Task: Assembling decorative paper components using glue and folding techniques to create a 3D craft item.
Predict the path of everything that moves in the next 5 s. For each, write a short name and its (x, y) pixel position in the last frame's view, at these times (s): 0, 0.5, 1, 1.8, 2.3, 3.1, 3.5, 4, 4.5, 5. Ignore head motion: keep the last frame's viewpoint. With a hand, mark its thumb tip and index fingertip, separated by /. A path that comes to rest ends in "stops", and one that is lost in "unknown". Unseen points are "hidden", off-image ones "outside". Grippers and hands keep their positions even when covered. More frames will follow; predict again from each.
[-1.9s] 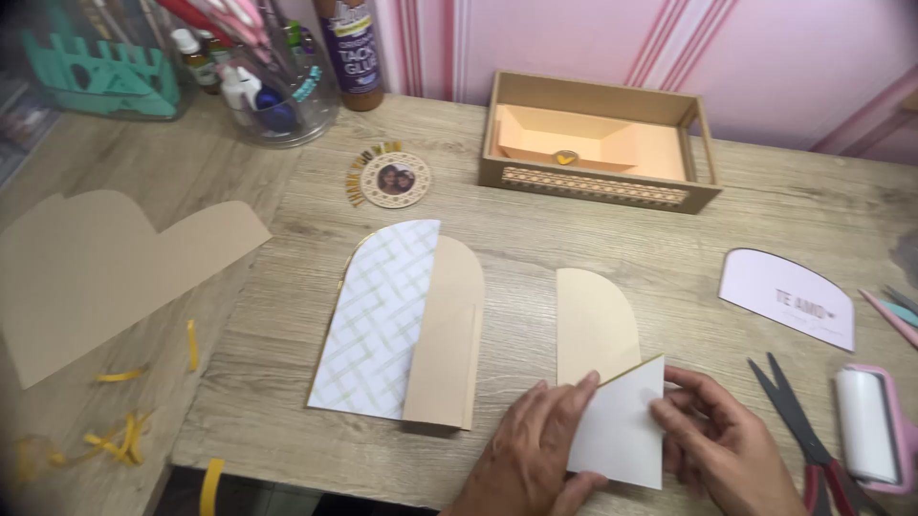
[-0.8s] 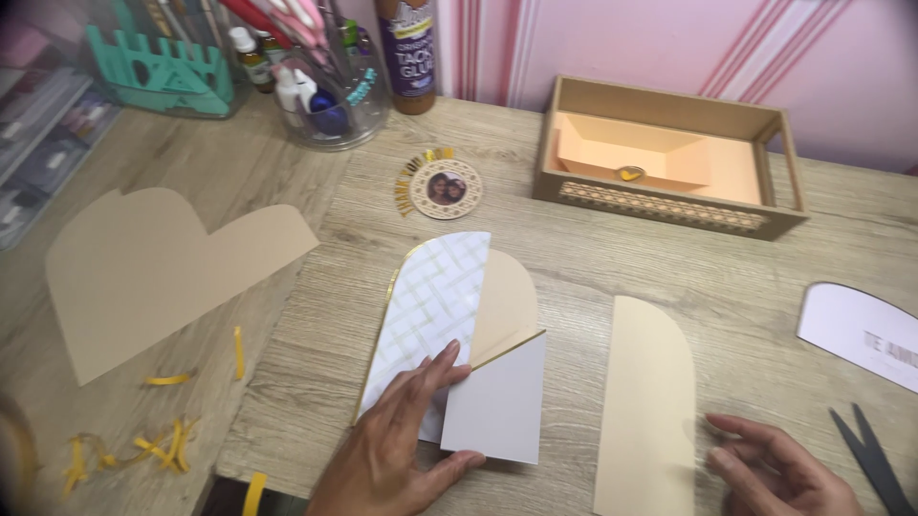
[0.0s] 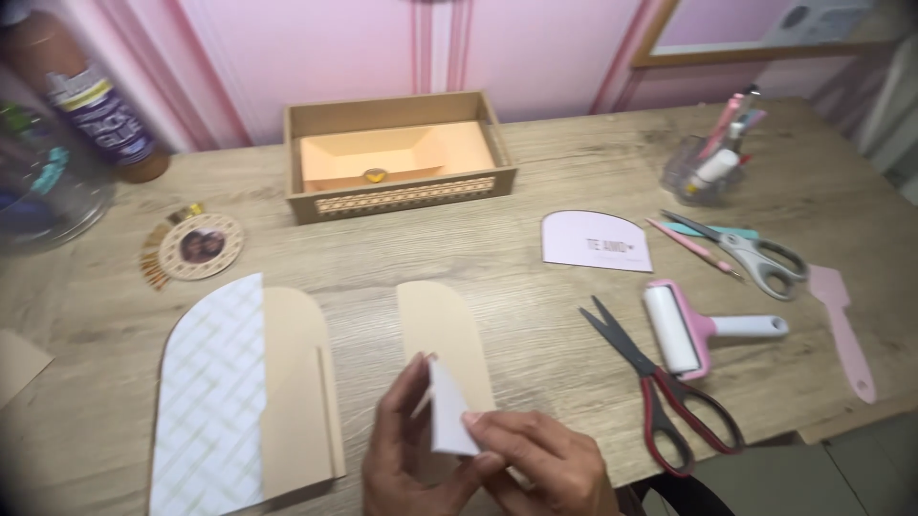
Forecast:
white trapezoid paper with gold edge: (449, 416) (388, 445) (384, 470) (375, 465) (454, 411) (454, 401) (390, 415) (360, 468) (361, 471) (365, 458)
small white glue bottle with yellow tip: (713, 171) (713, 171) (662, 232) (541, 375) (522, 345) (527, 346) (498, 404) (506, 414) (491, 420) (467, 492)
left hand: (500, 458)/(424, 362) (380, 490)/(412, 388) outside/(389, 399) (362, 508)/(382, 395) (437, 460)/(364, 377) (432, 430)/(366, 363) (412, 474)/(372, 359) outside/(370, 386) outside/(374, 385) outside/(374, 383)
right hand: (478, 456)/(471, 422) (711, 172)/(757, 170) (704, 229)/(690, 227) (555, 378)/(557, 350) (507, 425)/(539, 332) (498, 422)/(548, 335) (487, 467)/(540, 409) (526, 400)/(519, 384) (510, 401)/(505, 396) (485, 479)/(478, 465)

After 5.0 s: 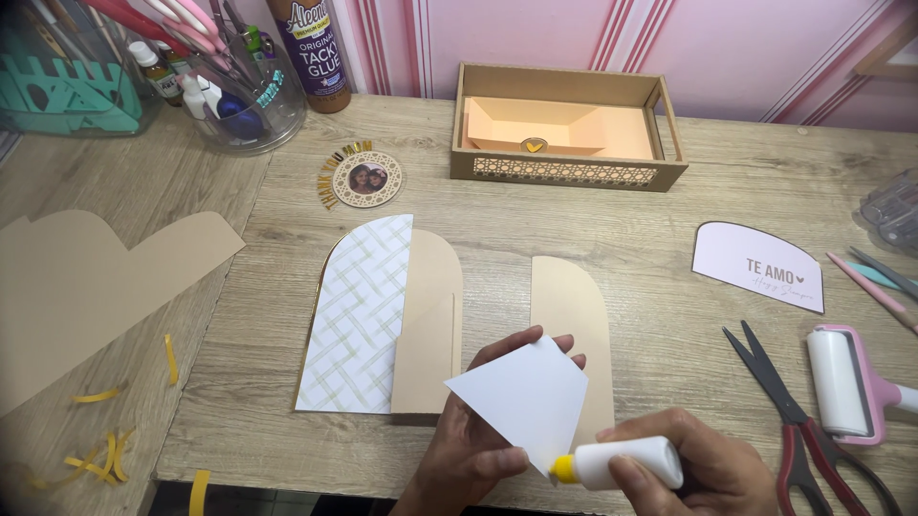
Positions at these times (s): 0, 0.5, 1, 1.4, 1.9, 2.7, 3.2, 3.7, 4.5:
white trapezoid paper with gold edge: (528, 398) (542, 404) (541, 425) (546, 422) (542, 433) (531, 411) (536, 400) (554, 381) (598, 367)
small white glue bottle with yellow tip: (620, 464) (577, 420) (593, 380) (626, 350) (578, 387) (653, 380) (890, 309) outside (884, 221)
left hand: (525, 464)/(537, 335) (544, 485)/(557, 348) (548, 484)/(556, 350) (548, 482)/(556, 349) (554, 481)/(563, 360) (532, 482)/(541, 340) (544, 466)/(540, 334) (583, 429)/(531, 321) (630, 393)/(564, 321)
right hand: (615, 461)/(608, 446) (575, 419)/(567, 395) (588, 378)/(582, 364) (622, 344)/(619, 350) (566, 386)/(559, 369) (648, 370)/(642, 379) (870, 313)/outside outside (600, 381)/(670, 285)

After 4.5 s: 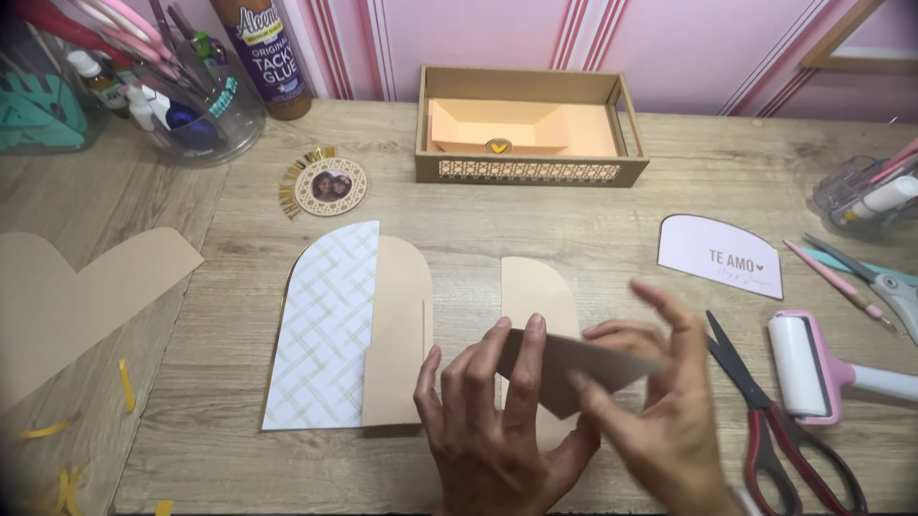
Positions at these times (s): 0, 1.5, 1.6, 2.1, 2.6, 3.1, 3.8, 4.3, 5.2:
white trapezoid paper with gold edge: (568, 370) (546, 407) (546, 407) (544, 405) (545, 406) stops
left hand: (600, 394)/(532, 327) (504, 442)/(513, 323) (505, 445)/(512, 314) (504, 444)/(520, 331) (506, 444)/(516, 354) (507, 446)/(534, 377) (509, 446)/(534, 385) (508, 448)/(533, 388) outside/(552, 436)
right hand: (572, 383)/(636, 283) (558, 396)/(567, 307) (557, 397)/(567, 307) (555, 397)/(566, 307) (554, 398)/(565, 308) (593, 411)/(590, 346) (579, 442)/(576, 371) (578, 448)/(575, 371) (577, 423)/(577, 349)

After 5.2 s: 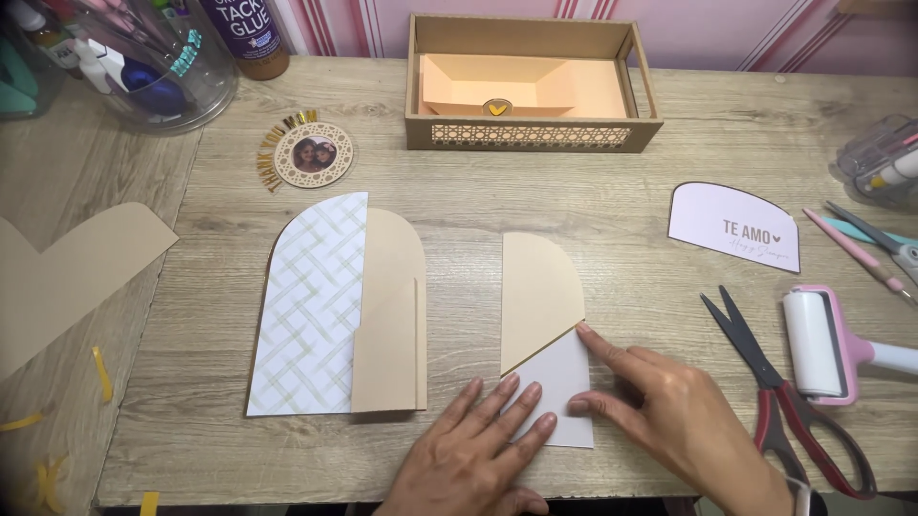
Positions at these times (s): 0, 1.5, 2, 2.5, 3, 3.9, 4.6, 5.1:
beige half-arch paper panel: (544, 330) (544, 330) (543, 334) (557, 337) (572, 340) (556, 345) (564, 338) (562, 334)
left hand: (551, 503)/(552, 420) (582, 461)/(586, 439) (577, 450)/(586, 435) unknown
right hand: (579, 405)/(579, 327) (698, 380)/(661, 392) (619, 384)/(584, 323) (675, 338)/(670, 291) (609, 306)/(599, 230) (549, 338)/(533, 310) (584, 436)/(562, 404) (589, 421)/(556, 399)

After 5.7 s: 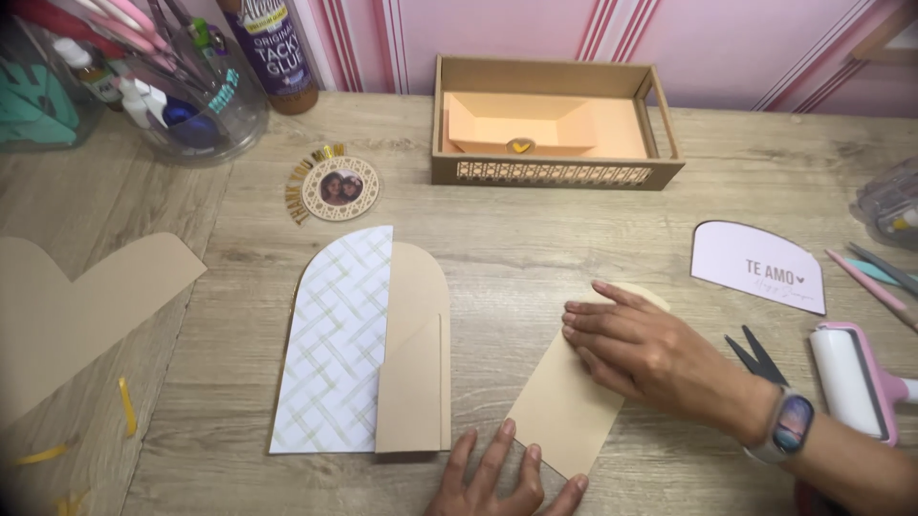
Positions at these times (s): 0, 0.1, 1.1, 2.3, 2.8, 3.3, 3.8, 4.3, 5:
white trapezoid paper with gold edge: hidden hidden hidden (617, 424) (546, 421) (556, 431) (578, 480) (581, 482) (590, 477)
beige half-arch paper panel: (579, 384) (576, 386) (598, 389) (639, 350) (552, 349) (545, 372) (593, 404) (589, 400) (594, 389)
arch card with plaid flap: (366, 345) (366, 345) (366, 345) (366, 345) (444, 359) (486, 378) (493, 366) stops
left hand: (567, 482)/(583, 473) (565, 488)/(586, 474) (620, 515)/(554, 413) (420, 424)/(424, 377) (397, 421)/(373, 358) (475, 417)/(458, 354) (549, 425)/(565, 370) (528, 441)/(510, 351) (540, 438)/(523, 346)
right hand: (578, 367)/(560, 343) (583, 380)/(560, 358) (654, 366)/(641, 292) (648, 401)/(632, 399) (587, 393)/(582, 394) (591, 389)/(597, 404) (607, 496)/(602, 443) outside/(641, 468) (659, 509)/(610, 457)

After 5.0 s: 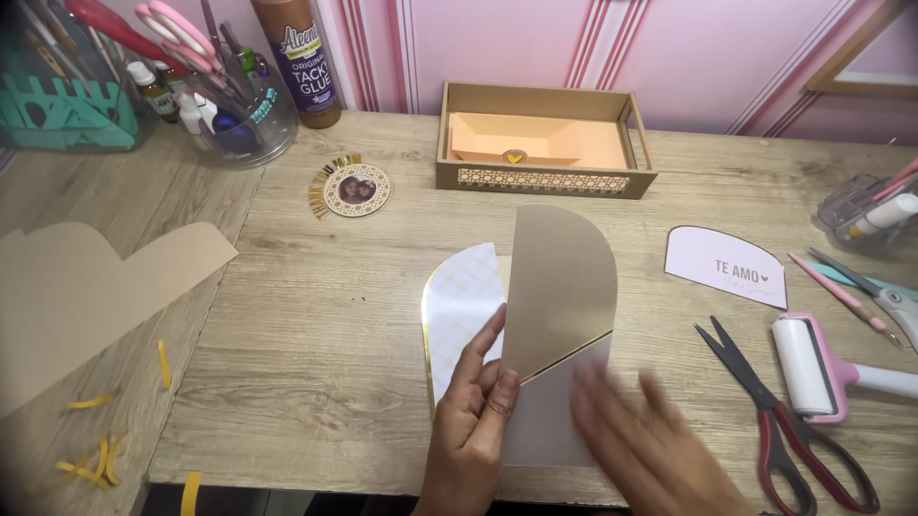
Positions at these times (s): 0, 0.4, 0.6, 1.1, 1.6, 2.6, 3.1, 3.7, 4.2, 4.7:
white trapezoid paper with gold edge: (556, 410) (546, 405) (539, 404) (546, 411) (554, 415) (563, 413) (561, 394) (542, 395) stops
beige half-arch paper panel: (561, 338) (547, 340) (539, 340) (549, 344) (560, 349) (561, 347) (554, 344) (540, 346) stops
left hand: (515, 374)/(505, 308) (499, 366)/(501, 319) (496, 364)/(498, 318) (501, 368)/(514, 327) (516, 379)/(522, 330) (517, 376)/(521, 327) (504, 433)/(492, 341) (506, 394)/(496, 327) stops

